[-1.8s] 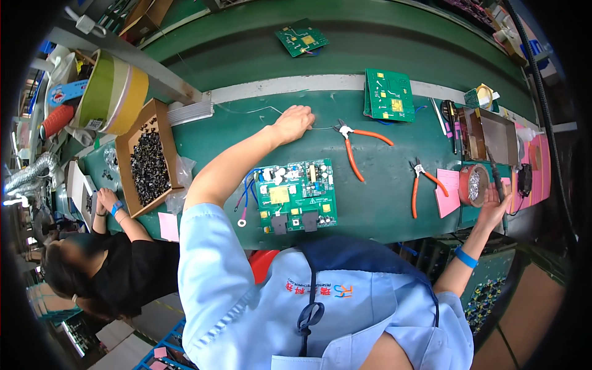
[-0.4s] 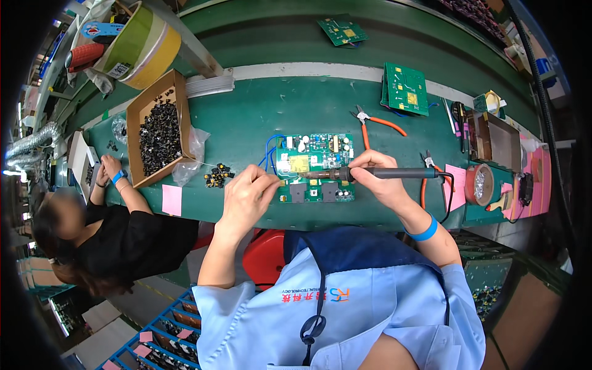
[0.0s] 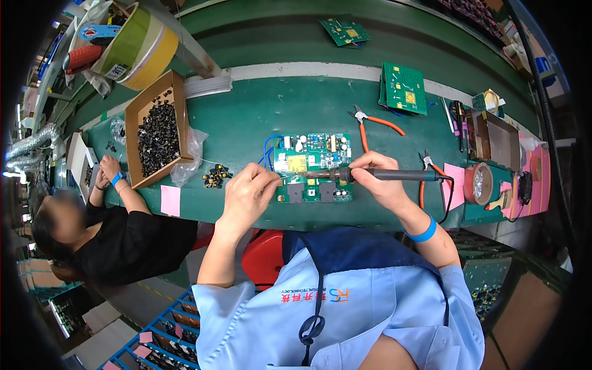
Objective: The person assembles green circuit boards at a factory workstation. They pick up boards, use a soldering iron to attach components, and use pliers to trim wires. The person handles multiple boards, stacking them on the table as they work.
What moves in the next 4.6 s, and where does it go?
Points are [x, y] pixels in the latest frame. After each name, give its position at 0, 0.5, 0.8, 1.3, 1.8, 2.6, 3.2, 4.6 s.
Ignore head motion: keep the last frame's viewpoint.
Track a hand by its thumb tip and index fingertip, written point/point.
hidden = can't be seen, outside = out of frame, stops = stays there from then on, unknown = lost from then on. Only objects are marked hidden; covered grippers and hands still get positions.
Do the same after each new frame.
soldering iron: [368, 174] [393, 174] [441, 178] [473, 218] [452, 195] [369, 177] [433, 178] [495, 161]
thin solder wire: [239, 173] [233, 157] [248, 157] [253, 159] [228, 161] [231, 162] [267, 126] hidden
green circuit board with wires: [345, 32] [345, 32] [345, 32] [345, 32] [345, 32] [345, 32] [345, 32] [391, 41]
left hand: [274, 182]/[273, 178] [268, 170]/[269, 164] [273, 173]/[273, 169] [265, 171]/[264, 172] [268, 178]/[271, 175] [274, 180]/[274, 176] [283, 133]/[283, 128] [378, 51]/[377, 51]
right hand: [353, 172]/[353, 170] [382, 169]/[380, 166] [439, 174]/[435, 170] [471, 211]/[479, 207] [454, 199]/[453, 190] [358, 172]/[352, 170] [444, 178]/[434, 169] [500, 184]/[496, 174]

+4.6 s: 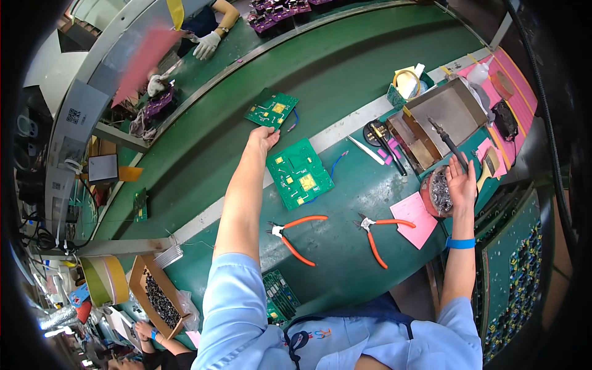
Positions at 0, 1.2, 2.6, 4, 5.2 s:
green circuit board with wires: [272, 109] [251, 295] [241, 288] [218, 284] [231, 273]
small orange-handled cutters: [378, 232] [378, 232] [378, 232] [374, 223] [297, 274]
left hand: [270, 126]/[272, 126] [216, 263]/[234, 246] [211, 252]/[221, 236] [191, 282]/[202, 266] [203, 285]/[211, 263]
right hand: [473, 162]/[462, 152] [324, 230]/[303, 227] [298, 274]/[279, 261] [381, 240]/[389, 213] [323, 275]/[311, 259]

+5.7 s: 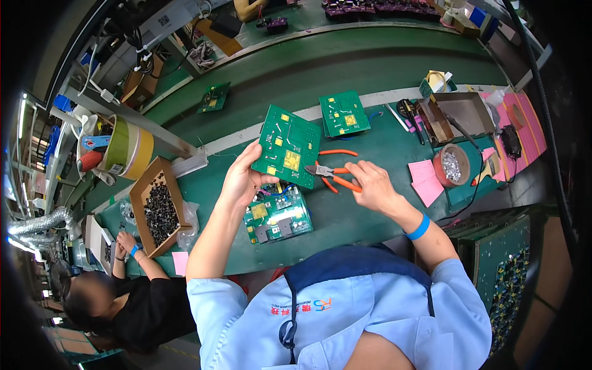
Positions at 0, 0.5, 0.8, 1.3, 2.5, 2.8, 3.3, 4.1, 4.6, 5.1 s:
green circuit board with wires: [288, 147] [288, 144] [269, 153] [262, 166] [275, 211] stops
green circuit board: [214, 98] [214, 98] [214, 98] [214, 98] [214, 98] [231, 84] [241, 85] [263, 130] [267, 131] [249, 122]
small orange-handled cutters: [334, 175] [374, 160] [396, 175] stops
large orange-handled cutters: [327, 164] [327, 164] [327, 164] [327, 164] [327, 164] [327, 164] [327, 164] [326, 163] [328, 168] [316, 134]
left hand: [258, 146]/[271, 139] [255, 142]/[267, 132] [223, 151]/[242, 141] [232, 197]/[238, 173] [236, 109]/[237, 109] [244, 101]/[244, 104] [251, 96]/[251, 98] [262, 149]/[264, 153] [260, 126]/[260, 128] [239, 122]/[243, 118]
right hand: [358, 183]/[350, 166] [370, 181]/[379, 161] [394, 189]/[406, 170] [329, 155]/[312, 158] [301, 238]/[289, 218] [298, 245]/[283, 226] [302, 233]/[282, 228] [326, 187]/[334, 151] [330, 182]/[340, 168] [314, 155]/[320, 133]

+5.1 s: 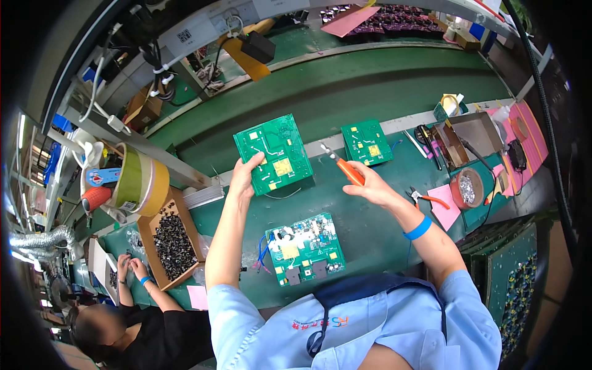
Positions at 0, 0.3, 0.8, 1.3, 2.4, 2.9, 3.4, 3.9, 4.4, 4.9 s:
green circuit board: [274, 154] [273, 159] [275, 163] [269, 159] [257, 166] [263, 164] [265, 165] stops
large orange-handled cutters: [345, 167] [334, 163] [333, 163] [326, 156] [332, 175] [336, 176] [337, 176] [339, 181] [340, 183] [344, 169]
left hand: [262, 154]/[265, 149] [261, 161]/[263, 153] [264, 163]/[265, 156] [257, 159]/[258, 152] [245, 168]/[247, 159] [250, 166]/[253, 157] [253, 165]/[254, 157] [252, 166]/[254, 158] [224, 163]/[248, 152] [221, 166]/[244, 151]
right hand: [344, 190]/[347, 165] [333, 188]/[336, 156] [338, 182]/[339, 154] [330, 178]/[329, 149] [338, 196]/[334, 167] [344, 199]/[340, 169] [344, 199]/[342, 170] [342, 205]/[339, 178] [344, 206]/[341, 180] [353, 192]/[355, 159]

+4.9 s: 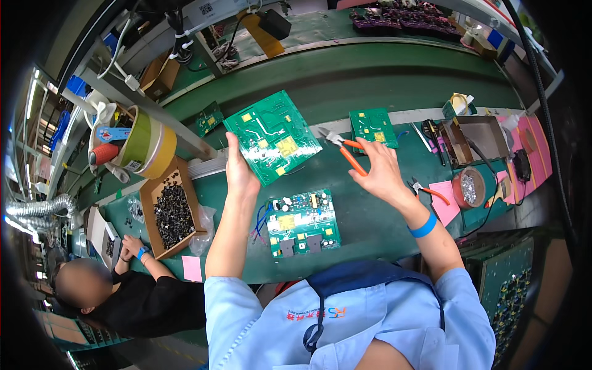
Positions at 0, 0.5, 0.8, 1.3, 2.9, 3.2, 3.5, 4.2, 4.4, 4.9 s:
green circuit board: [273, 138] [270, 138] [272, 139] [275, 139] hidden [275, 130] [279, 130] [287, 127] stops
large orange-handled cutters: [347, 148] [331, 150] [332, 152] [353, 141] [326, 153] [327, 155] [333, 156] [335, 157] [333, 160] [353, 163]
right hand: [354, 172]/[359, 140] [351, 167]/[347, 139] [356, 166]/[347, 142] [349, 159]/[350, 143] [329, 178]/[333, 145] [330, 180]/[333, 149] [337, 181]/[331, 152] [338, 182]/[335, 151] [341, 183]/[341, 153] [367, 181]/[344, 165]

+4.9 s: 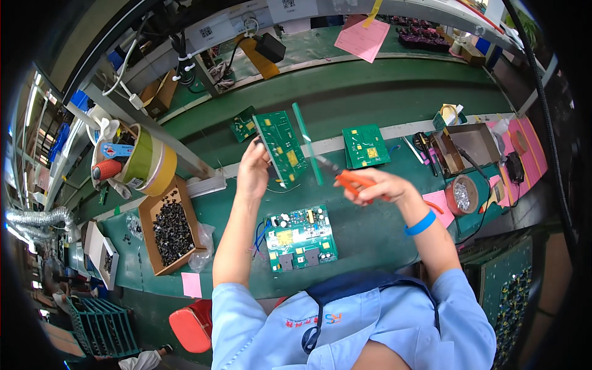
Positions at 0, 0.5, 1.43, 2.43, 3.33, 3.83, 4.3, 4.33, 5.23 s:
thin solder wire: [279, 192] [279, 192] [279, 192] [279, 192] [279, 192] [279, 192] [279, 192] [279, 192] [262, 201]
green circuit board: [280, 147] [274, 154] [275, 157] [274, 152] [290, 154] [298, 168] [308, 180] stops
large orange-handled cutters: [347, 179] [342, 160] [328, 175] [372, 199] [375, 209] stops
left hand: [260, 146]/[269, 137] [240, 153]/[254, 142] [246, 151]/[262, 145] [237, 148]/[258, 141] [255, 138]/[278, 135] [281, 143]/[293, 151] [307, 156]/[305, 161] [308, 155]/[305, 160] [266, 217]/[264, 217]
right hand: [361, 195]/[339, 181] [340, 175]/[339, 160] [332, 197]/[337, 171] [374, 218]/[380, 194] [403, 347]/[395, 340] [431, 234]/[430, 237] [491, 178]/[483, 180] [493, 177]/[485, 178] [486, 168]/[475, 160]

